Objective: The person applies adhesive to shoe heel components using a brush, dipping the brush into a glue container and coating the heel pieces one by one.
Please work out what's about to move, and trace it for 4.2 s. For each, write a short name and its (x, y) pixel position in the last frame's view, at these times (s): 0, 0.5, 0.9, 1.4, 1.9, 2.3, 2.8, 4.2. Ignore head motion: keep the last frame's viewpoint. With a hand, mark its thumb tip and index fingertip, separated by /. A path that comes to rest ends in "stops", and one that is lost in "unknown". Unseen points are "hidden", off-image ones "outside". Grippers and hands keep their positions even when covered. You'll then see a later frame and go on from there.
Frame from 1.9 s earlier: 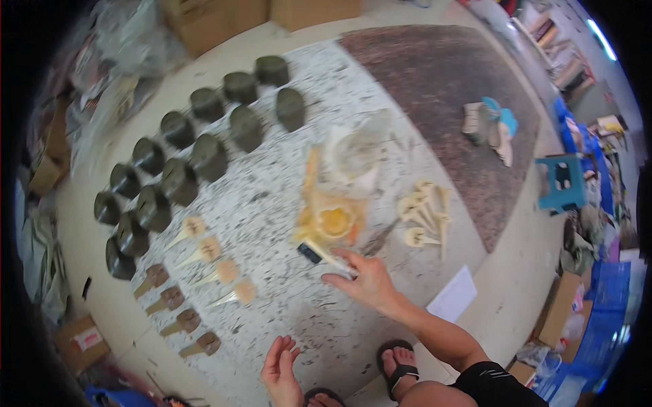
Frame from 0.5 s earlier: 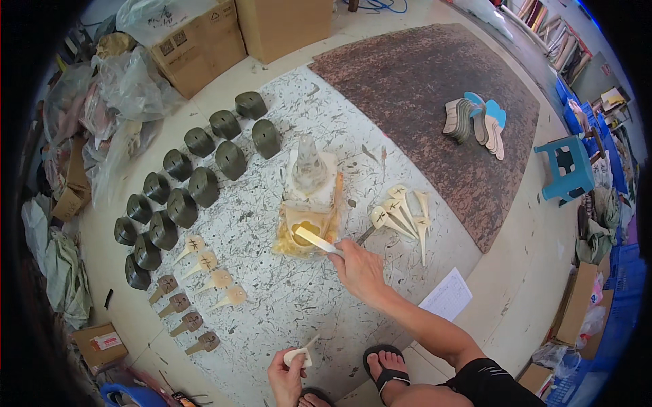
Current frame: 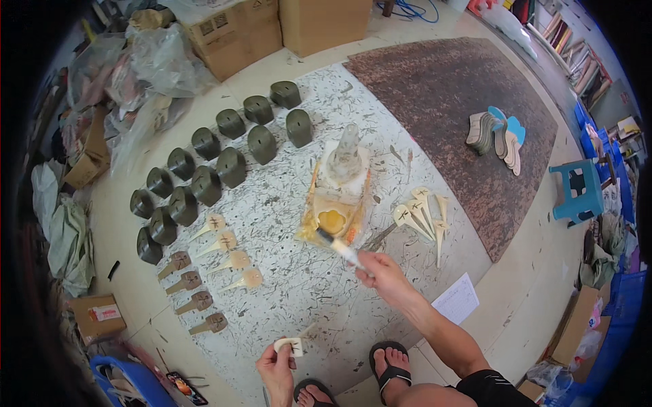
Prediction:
glue brush with black bristles: (341, 249) (299, 363) (300, 381) (332, 394) (311, 379) (291, 375) (290, 361) (283, 368)
cream stiletto heel: (293, 344) (269, 358) (274, 367) (266, 371) (268, 371) (277, 370) (291, 375) (283, 382)
left hand: (283, 344)/(289, 341) (244, 354)/(253, 364) (244, 364)/(255, 378) (235, 361)/(245, 373) (239, 360)/(251, 371) (248, 359)/(258, 369) (264, 364)/(273, 369) (256, 369)/(267, 373)
right hand: (355, 259)/(349, 270) (329, 360)/(324, 350) (330, 374)/(321, 366) (353, 384)/(345, 376) (342, 377)/(339, 370) (322, 376)/(319, 367) (313, 362)/(308, 351) (306, 355)/(304, 342)

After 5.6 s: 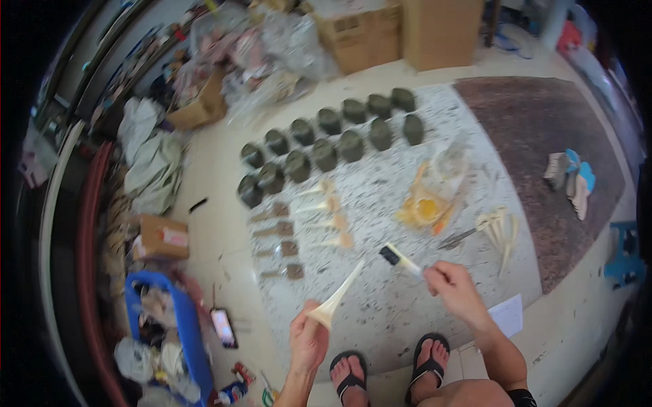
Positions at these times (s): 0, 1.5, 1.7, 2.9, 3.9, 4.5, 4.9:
glue brush with black bristles: (403, 261) (361, 305) (390, 283) (340, 307) (335, 332) (347, 344) (351, 306)
cream stiletto heel: (331, 304) (332, 285) (362, 285) (304, 306) (311, 309) (294, 307) (288, 307)
left hand: (315, 314)/(323, 310) (323, 304)/(333, 294) (342, 307)/(359, 294) (304, 312)/(310, 294) (311, 318)/(319, 302) (294, 314)/(302, 298) (288, 313)/(296, 297)
right hand: (425, 279)/(427, 280) (363, 331)/(368, 313) (373, 306)/(372, 303) (365, 322)/(372, 314) (366, 336)/(370, 323) (376, 346)/(377, 337) (376, 325)/(380, 318)

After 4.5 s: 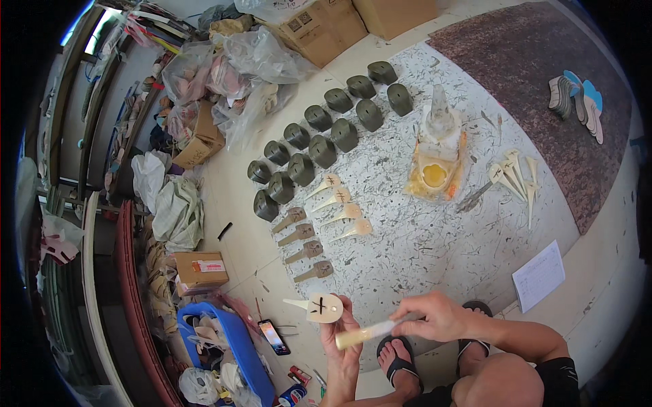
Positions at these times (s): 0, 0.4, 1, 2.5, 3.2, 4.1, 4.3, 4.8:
glue brush with black bristles: (369, 333) (367, 294) (355, 286) (357, 294) (394, 305) (390, 269) (390, 261) (354, 137)
cream stiletto heel: (317, 306) (312, 307) (323, 304) (327, 306) (342, 296) (371, 294) (374, 288) (367, 153)
left hand: (318, 313)/(323, 297) (313, 313)/(317, 296) (322, 310)/(326, 292) (326, 311)/(330, 293) (350, 301)/(344, 290) (380, 302)/(374, 287) (384, 297)/(381, 283) (395, 289)/(388, 272)
right hand: (398, 329)/(398, 320) (395, 308)/(399, 300) (385, 297)/(389, 289) (391, 294)/(391, 280) (421, 315)/(419, 310) (394, 309)/(387, 267) (394, 303)/(386, 271) (373, 158)/(374, 143)

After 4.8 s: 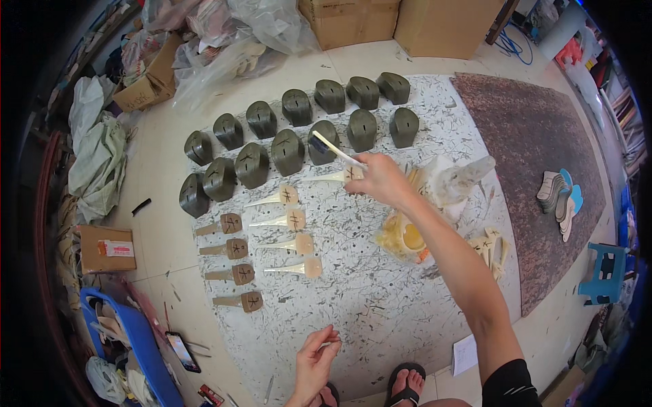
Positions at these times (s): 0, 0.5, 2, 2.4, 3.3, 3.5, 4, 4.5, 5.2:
glue brush with black bristles: (336, 152) (352, 161) (492, 288) (466, 256) (444, 269) (437, 275) (347, 384) (359, 400) (373, 385)
cream stiletto heel: (473, 252) (473, 252) (473, 252) (348, 348) (336, 353) (319, 351) (319, 350) (316, 353) (300, 355)
left hand: (337, 346)/(332, 325) (333, 346)/(332, 329) (350, 359)/(355, 348) (337, 343)/(348, 341) (324, 354)/(332, 357) (298, 349)/(309, 352) (296, 357)/(305, 373) (294, 356)/(303, 368) (276, 352)/(285, 361)
right hand: (352, 188)/(356, 168) (361, 194)/(375, 179) (474, 304)/(474, 305) (466, 278)/(473, 273) (467, 275)/(460, 282) (449, 291)/(442, 301) (380, 382)/(386, 375) (388, 400)/(394, 393) (403, 390)/(406, 381)

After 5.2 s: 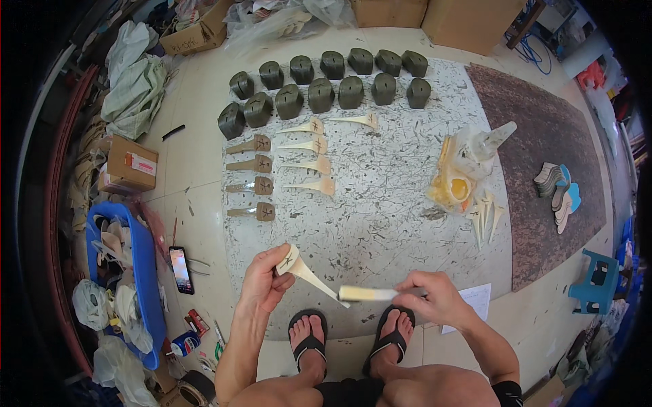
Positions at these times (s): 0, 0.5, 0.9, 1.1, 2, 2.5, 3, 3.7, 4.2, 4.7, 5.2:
glue brush with black bristles: (370, 294) (351, 279) (353, 261) (357, 259) (355, 259) (352, 254) (358, 242) (332, 291) (379, 225) (395, 222) (328, 281)
cream stiletto heel: (302, 270) (309, 275) (317, 281) (323, 288) (316, 295) (315, 293) (317, 291) (325, 259) (313, 258) (300, 253) (294, 252)
left hand: (284, 245)/(290, 256) (289, 249)/(298, 262) (301, 257)/(302, 271) (308, 264)/(313, 275) (306, 271)/(314, 279) (303, 270)/(314, 279) (303, 267)/(313, 274) (309, 267)/(317, 255) (297, 265)/(304, 253) (287, 264)/(296, 252) (286, 259)/(293, 247)
right hand: (398, 304)/(401, 295) (383, 281)/(384, 277) (383, 268)/(386, 265) (384, 268)/(388, 262) (391, 252)/(397, 242) (386, 247)/(396, 237) (394, 243)/(404, 235) (377, 288)/(376, 285) (397, 249)/(403, 243) (420, 242)/(412, 248) (360, 287)/(363, 279)

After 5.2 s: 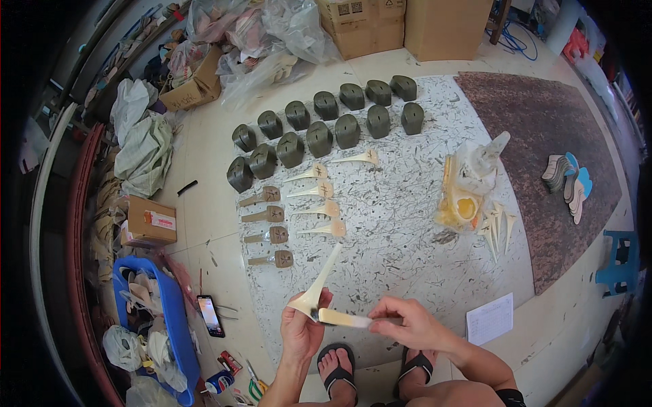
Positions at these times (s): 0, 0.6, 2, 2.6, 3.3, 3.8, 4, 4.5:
glue brush with black bristles: (344, 319) (382, 253) (364, 291) (339, 299) (344, 279) (313, 337) (312, 343) (346, 308)
cream stiletto heel: (314, 293) (322, 288) (331, 296) (305, 296) (299, 296) (301, 300) (304, 303) (286, 302)
left hand: (304, 303)/(310, 291) (309, 300)/(317, 289) (328, 306)/(342, 296) (309, 302)/(308, 284) (300, 302)/(301, 285) (302, 307)/(308, 295) (304, 314)/(308, 298) (291, 312)/(297, 297)
right hand: (374, 322)/(377, 314) (404, 269)/(415, 258) (358, 309)/(356, 303) (364, 320)/(370, 310) (363, 307)/(370, 303) (345, 339)/(348, 328) (346, 337)/(350, 325) (375, 321)/(379, 311)

